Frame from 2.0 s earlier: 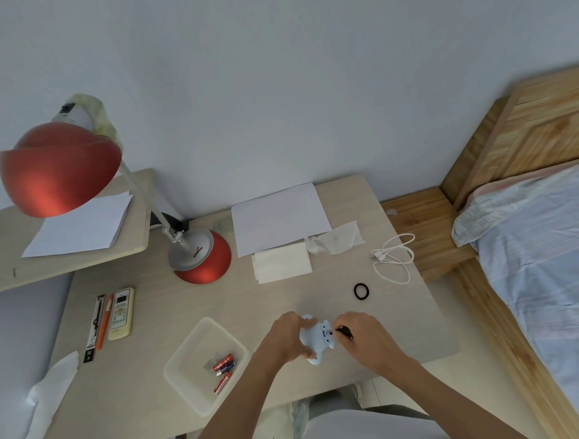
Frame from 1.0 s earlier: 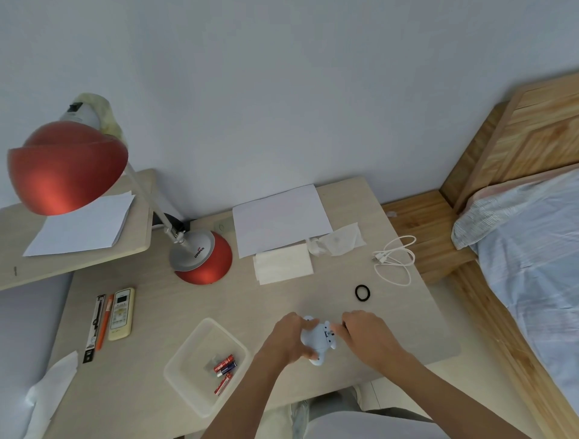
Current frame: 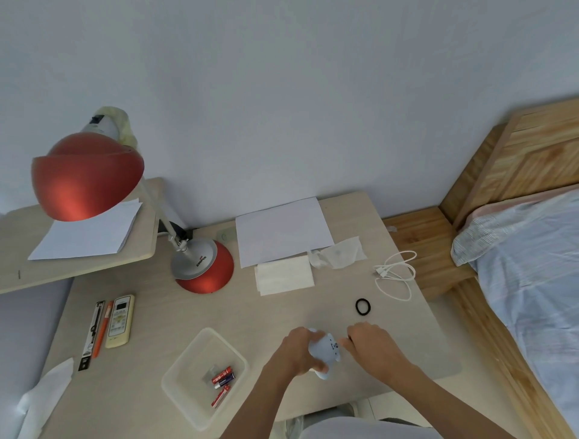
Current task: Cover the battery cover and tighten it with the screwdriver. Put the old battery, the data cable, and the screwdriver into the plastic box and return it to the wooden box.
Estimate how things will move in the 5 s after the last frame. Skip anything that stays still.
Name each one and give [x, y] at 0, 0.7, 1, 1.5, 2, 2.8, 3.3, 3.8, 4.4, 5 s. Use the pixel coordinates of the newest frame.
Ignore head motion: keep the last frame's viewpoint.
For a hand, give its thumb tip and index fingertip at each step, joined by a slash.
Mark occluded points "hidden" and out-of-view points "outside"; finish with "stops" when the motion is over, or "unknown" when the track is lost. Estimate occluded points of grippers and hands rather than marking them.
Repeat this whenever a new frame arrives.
pale blue bear-shaped toy: [324, 351] [324, 351] [324, 350] [325, 352] [322, 355] [312, 355] stops
small black-handled screwdriver: [348, 339] [345, 337] [343, 337] [346, 340] [369, 337] [399, 343] [401, 349] stops
black hair tie ring: [363, 307] [363, 307] [363, 307] [363, 307] [363, 307] [363, 307] [363, 307] [359, 307] [341, 292] [258, 309]
coiled white data cable: [395, 274] [395, 274] [395, 274] [395, 274] [395, 274] [395, 274] [395, 274] [391, 278] [390, 280] [325, 304]
left hand: [327, 369]/[321, 333] [328, 369]/[321, 331] [327, 368]/[319, 329] [331, 372]/[324, 334] [322, 370]/[325, 332] [318, 366]/[319, 325] [358, 306]/[356, 284] [349, 306]/[356, 297] [331, 290]/[339, 285] [248, 310]/[255, 302]
right hand: [343, 335]/[356, 344] [347, 332]/[352, 337] [344, 338]/[345, 340] [344, 336]/[350, 340] [368, 344]/[370, 345] [396, 342]/[398, 344] [393, 303]/[415, 249] [394, 305]/[397, 265] [406, 287]/[404, 283] [336, 300]/[341, 305]

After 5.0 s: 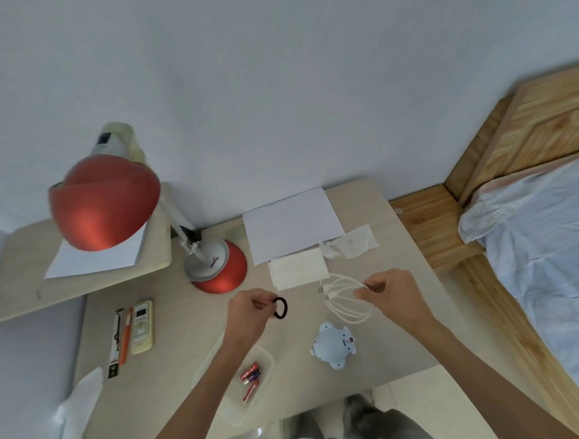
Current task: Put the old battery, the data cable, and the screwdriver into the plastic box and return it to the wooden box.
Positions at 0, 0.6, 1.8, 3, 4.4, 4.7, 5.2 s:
small black-handled screwdriver: [421, 332] [421, 332] [421, 332] [421, 332] [397, 329] [371, 348] [307, 368]
black hair tie ring: [280, 308] [216, 363] [223, 375] [222, 375] [222, 375] [207, 379] [207, 379]
coiled white data cable: [346, 298] [259, 352] [242, 373] [242, 375] [242, 375] [231, 366] [227, 355]
translucent plastic box with batteries: [233, 378] [233, 378] [233, 378] [233, 378] [240, 374] [231, 365] [229, 349]
left hand: [270, 309]/[276, 301] [207, 363]/[214, 355] [213, 373]/[220, 362] [217, 375]/[195, 347] [200, 385]/[219, 362] [190, 392]/[208, 356] [207, 384]/[213, 342]
right hand: [357, 293]/[362, 298] [269, 355]/[273, 362] [250, 374]/[255, 391] [332, 381]/[343, 349] [407, 337]/[407, 335] [376, 346]/[376, 349] [313, 358]/[308, 351]

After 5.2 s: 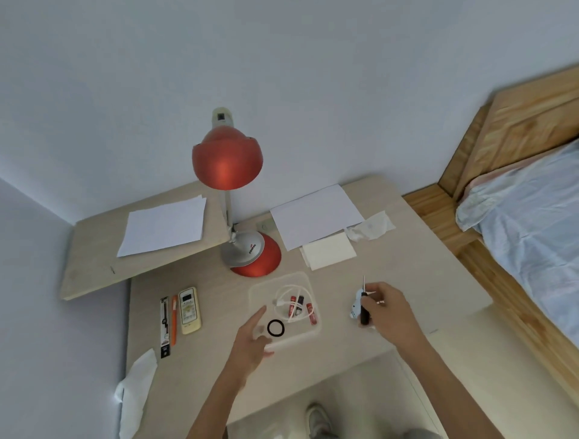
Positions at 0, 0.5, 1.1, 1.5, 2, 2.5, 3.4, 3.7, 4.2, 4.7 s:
small black-handled screwdriver: [365, 305] [534, 275] outside hidden hidden hidden hidden hidden hidden hidden
black hair tie ring: [276, 328] [431, 294] outside hidden hidden hidden hidden hidden hidden hidden
coiled white data cable: [294, 303] [467, 271] outside hidden hidden hidden hidden hidden hidden hidden
translucent plastic box with batteries: [284, 310] [437, 271] outside hidden hidden hidden hidden hidden hidden hidden
left hand: [268, 341]/[268, 307] [419, 294]/[427, 263] outside unknown
right hand: [365, 303]/[359, 298] [521, 268]/[511, 257] outside unknown

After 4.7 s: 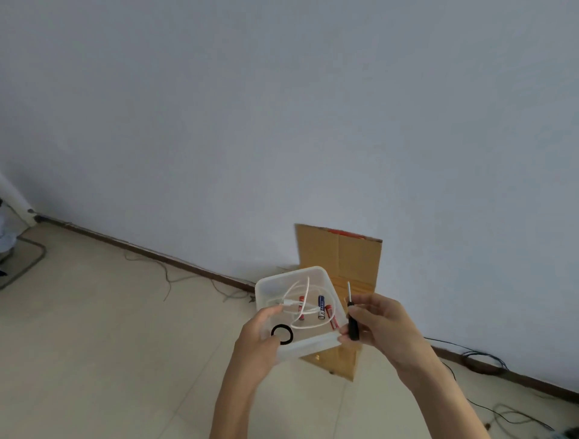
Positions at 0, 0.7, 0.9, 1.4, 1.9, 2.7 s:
small black-handled screwdriver: [352, 315] [340, 247] [342, 252] [343, 280] [341, 306] [340, 308]
black hair tie ring: [282, 334] [289, 247] [296, 245] [306, 276] [309, 293] [308, 297]
coiled white data cable: [306, 303] [308, 234] [313, 235] [320, 270] [321, 287] [318, 291]
translucent plastic box with batteries: [299, 311] [304, 238] [310, 238] [317, 272] [319, 289] [316, 294]
left hand: [276, 338]/[289, 304] [286, 247]/[296, 233] [291, 248]/[303, 233] [300, 281]/[311, 271] [305, 296]/[314, 287] [306, 298]/[308, 291]
right hand: [351, 309]/[347, 303] [342, 248]/[341, 246] [344, 254]/[344, 252] [345, 282]/[345, 280] [342, 307]/[342, 306] [348, 312]/[350, 313]

